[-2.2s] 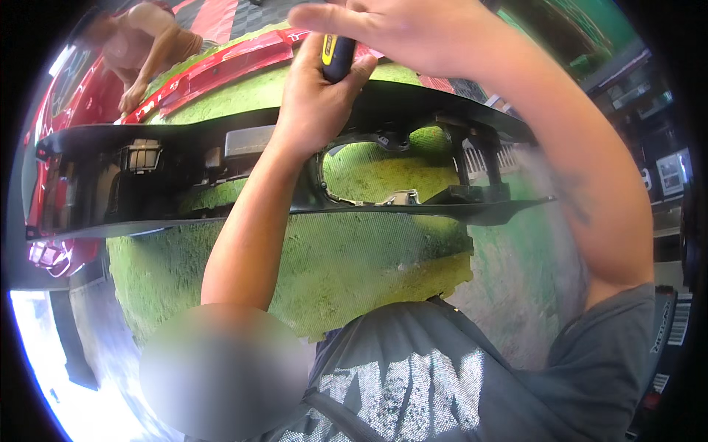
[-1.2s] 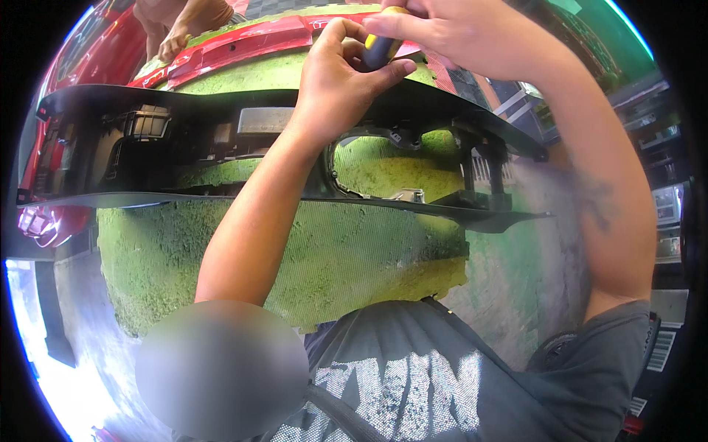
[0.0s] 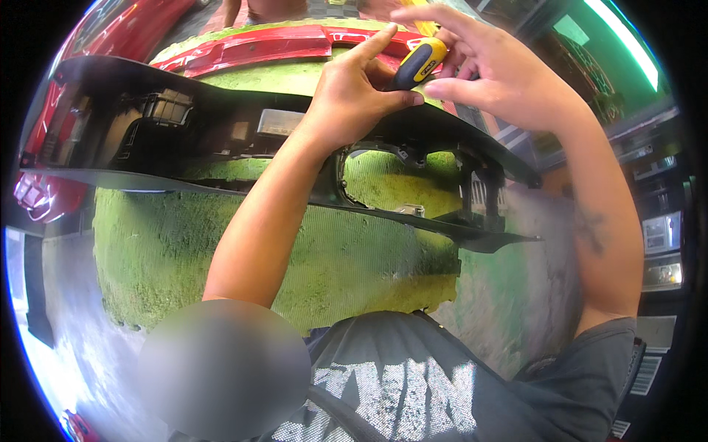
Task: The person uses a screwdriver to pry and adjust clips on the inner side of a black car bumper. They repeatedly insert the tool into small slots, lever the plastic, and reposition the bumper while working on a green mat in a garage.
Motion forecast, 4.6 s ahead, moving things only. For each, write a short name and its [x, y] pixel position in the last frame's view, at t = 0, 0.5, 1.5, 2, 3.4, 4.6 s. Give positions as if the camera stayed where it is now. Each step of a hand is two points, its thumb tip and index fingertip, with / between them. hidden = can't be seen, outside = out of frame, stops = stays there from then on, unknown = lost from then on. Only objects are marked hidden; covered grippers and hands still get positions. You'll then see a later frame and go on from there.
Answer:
black and yellow screwdriver: [410, 73] [417, 83] [403, 97] [389, 101] [484, 138] [463, 125]
black plastic car bumper: [323, 175] [323, 175] [323, 175] [307, 171] [328, 156] [342, 169]
left hand: [416, 100]/[396, 35] [418, 107]/[402, 30] [400, 146]/[400, 74] [319, 102]/[323, 100] [379, 176]/[381, 154] [423, 124]/[423, 111]
right hand: [421, 77]/[397, 41] [428, 74]/[427, 62] [439, 89]/[406, 64] [408, 90]/[412, 71] [505, 146]/[505, 125] [475, 119]/[491, 105]

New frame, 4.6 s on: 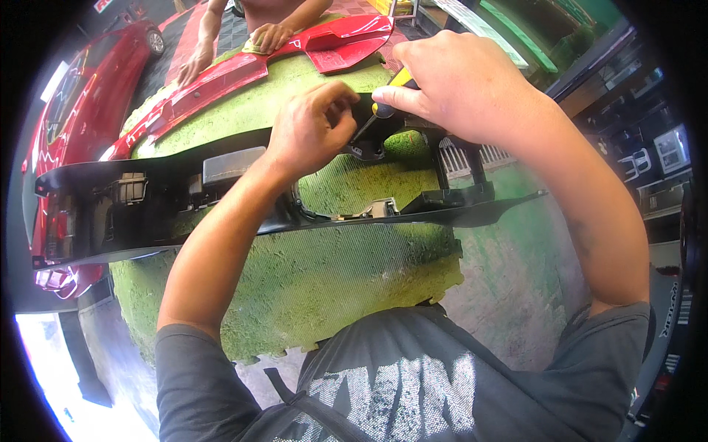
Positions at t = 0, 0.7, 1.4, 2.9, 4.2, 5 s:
black and yellow screwdriver: [385, 106] [389, 105] [393, 102] [391, 94] [390, 91] [396, 93]
black plastic car bumper: [288, 193] [283, 196] [280, 206] [285, 201] stops
left hand: [354, 118]/[352, 104] [376, 124]/[370, 112] [381, 123]/[380, 111] [369, 126]/[364, 119] [377, 124]/[365, 118] [376, 124]/[376, 113]
right hand: [393, 96]/[412, 70] [407, 97]/[395, 70] [414, 72]/[421, 62] [413, 92]/[397, 63] [401, 79]/[400, 63] [404, 75]/[411, 63]

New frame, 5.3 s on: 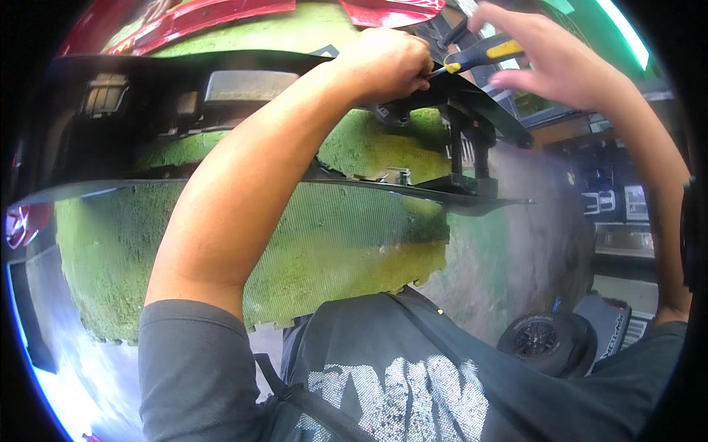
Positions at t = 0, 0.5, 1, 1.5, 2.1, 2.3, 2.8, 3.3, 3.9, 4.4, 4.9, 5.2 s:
black and yellow screwdriver: [461, 62] [459, 63] [465, 66] [465, 68] [468, 67] [477, 69] [475, 66] [469, 63] [461, 59] [470, 69] [453, 64] [464, 66]
left hand: [424, 88]/[419, 77] [421, 86]/[418, 75] [423, 88]/[417, 77] [422, 84]/[419, 74] [423, 86]/[427, 76] [432, 92]/[433, 81] [437, 91]/[432, 79] [432, 91]/[420, 79] [425, 90]/[414, 79] [423, 90]/[408, 78] [414, 92]/[400, 80] [416, 97]/[404, 84]
right hand: [494, 51]/[489, 43] [491, 55]/[484, 35] [489, 57]/[485, 43] [490, 61]/[482, 46] [493, 68]/[485, 54] [500, 71]/[493, 62] [509, 61]/[505, 46] [500, 42]/[507, 45] [495, 24]/[504, 45] [501, 25]/[523, 68] [470, 29]/[500, 64] [497, 60]/[490, 40]

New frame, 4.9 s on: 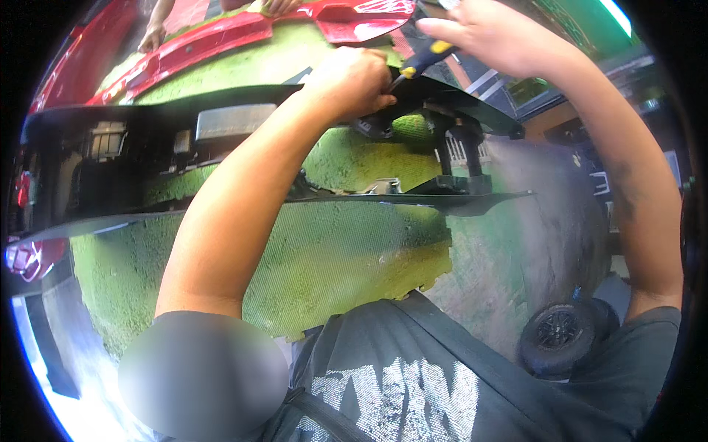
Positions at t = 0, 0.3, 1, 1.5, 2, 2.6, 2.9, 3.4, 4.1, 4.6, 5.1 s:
black and yellow screwdriver: [415, 66] [425, 66] [414, 63] [414, 64] [423, 66] [403, 65] [434, 69] [406, 61] [422, 68] [422, 66] [424, 60]
right hand: [417, 29]/[458, 57] [452, 54]/[440, 35] [423, 32]/[446, 34] [435, 32]/[449, 39] [437, 26]/[436, 26] [421, 29]/[427, 3] [446, 32]/[448, 45] [450, 41]/[431, 19] [440, 33]/[441, 20] [440, 45]/[439, 23] [458, 50]/[440, 34]

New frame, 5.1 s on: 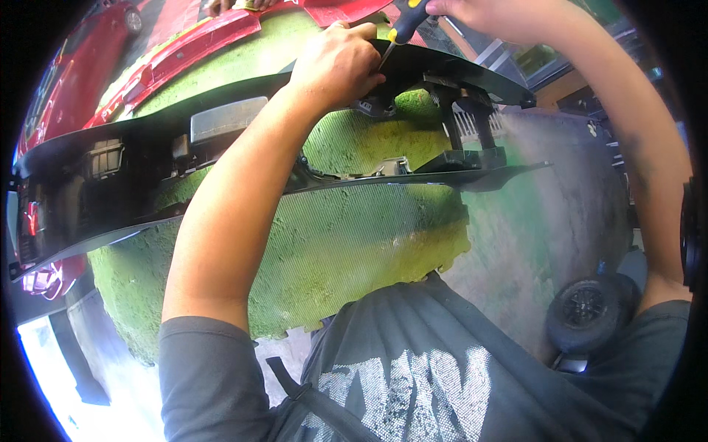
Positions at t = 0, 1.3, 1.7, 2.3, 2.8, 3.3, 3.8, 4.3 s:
black and yellow screwdriver: [403, 30] [457, 64] [448, 64] [447, 57] [435, 58] [442, 64] [434, 60] [434, 60]
black plastic car bumper: [285, 152] [274, 162] [276, 163] [277, 163] [284, 155] stops
left hand: [374, 82]/[363, 70] [344, 72]/[368, 65] [344, 73]/[367, 64] [347, 72]/[367, 63] [425, 77]/[409, 45] [420, 83]/[423, 75] [416, 83]/[413, 76] [415, 86]/[415, 77]
right hand: [431, 12]/outside [480, 61]/[477, 45] [472, 62]/[466, 44] [456, 21]/[479, 27] [450, 34]/[477, 32] [480, 52]/[467, 42] [469, 43]/[453, 24] [463, 45]/[452, 22]

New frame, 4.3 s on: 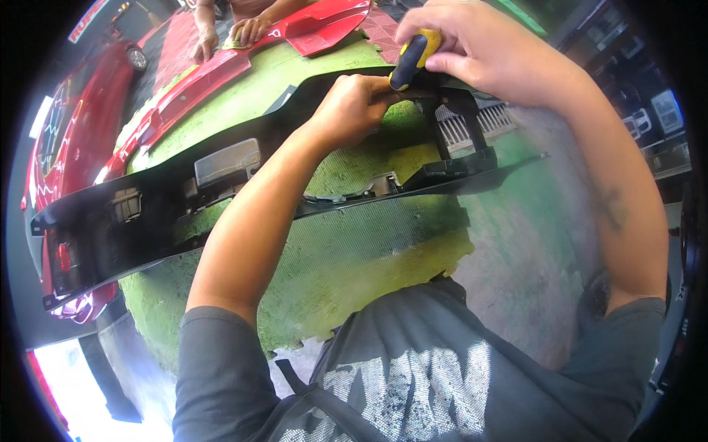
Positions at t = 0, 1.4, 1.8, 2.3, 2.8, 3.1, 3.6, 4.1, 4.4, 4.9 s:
black and yellow screwdriver: [403, 75] [402, 75] [405, 72] [405, 77] [403, 72] [406, 74] [404, 74] [419, 80] [462, 134] [454, 168]
black plastic car bumper: [282, 181] [281, 181] [283, 179] [282, 182] [283, 181] [282, 181] [284, 180] [276, 177] [271, 169] [274, 177]
left hand: [396, 102]/[397, 93] [392, 100]/[388, 91] [394, 102]/[388, 93] [394, 105]/[388, 96] [391, 104]/[387, 95] [388, 107]/[384, 99] [390, 109]/[385, 102] [365, 144]/[357, 126] [339, 233]/[340, 205] [327, 236]/[339, 208]
right hand: [412, 59]/[402, 37] [409, 47]/[428, 43] [399, 31]/[430, 36] [407, 53]/[420, 43] [408, 50]/[415, 42] [404, 38]/[431, 37] [402, 44]/[446, 50] [442, 73]/[444, 43] [500, 148]/[516, 94] [476, 204]/[497, 152]

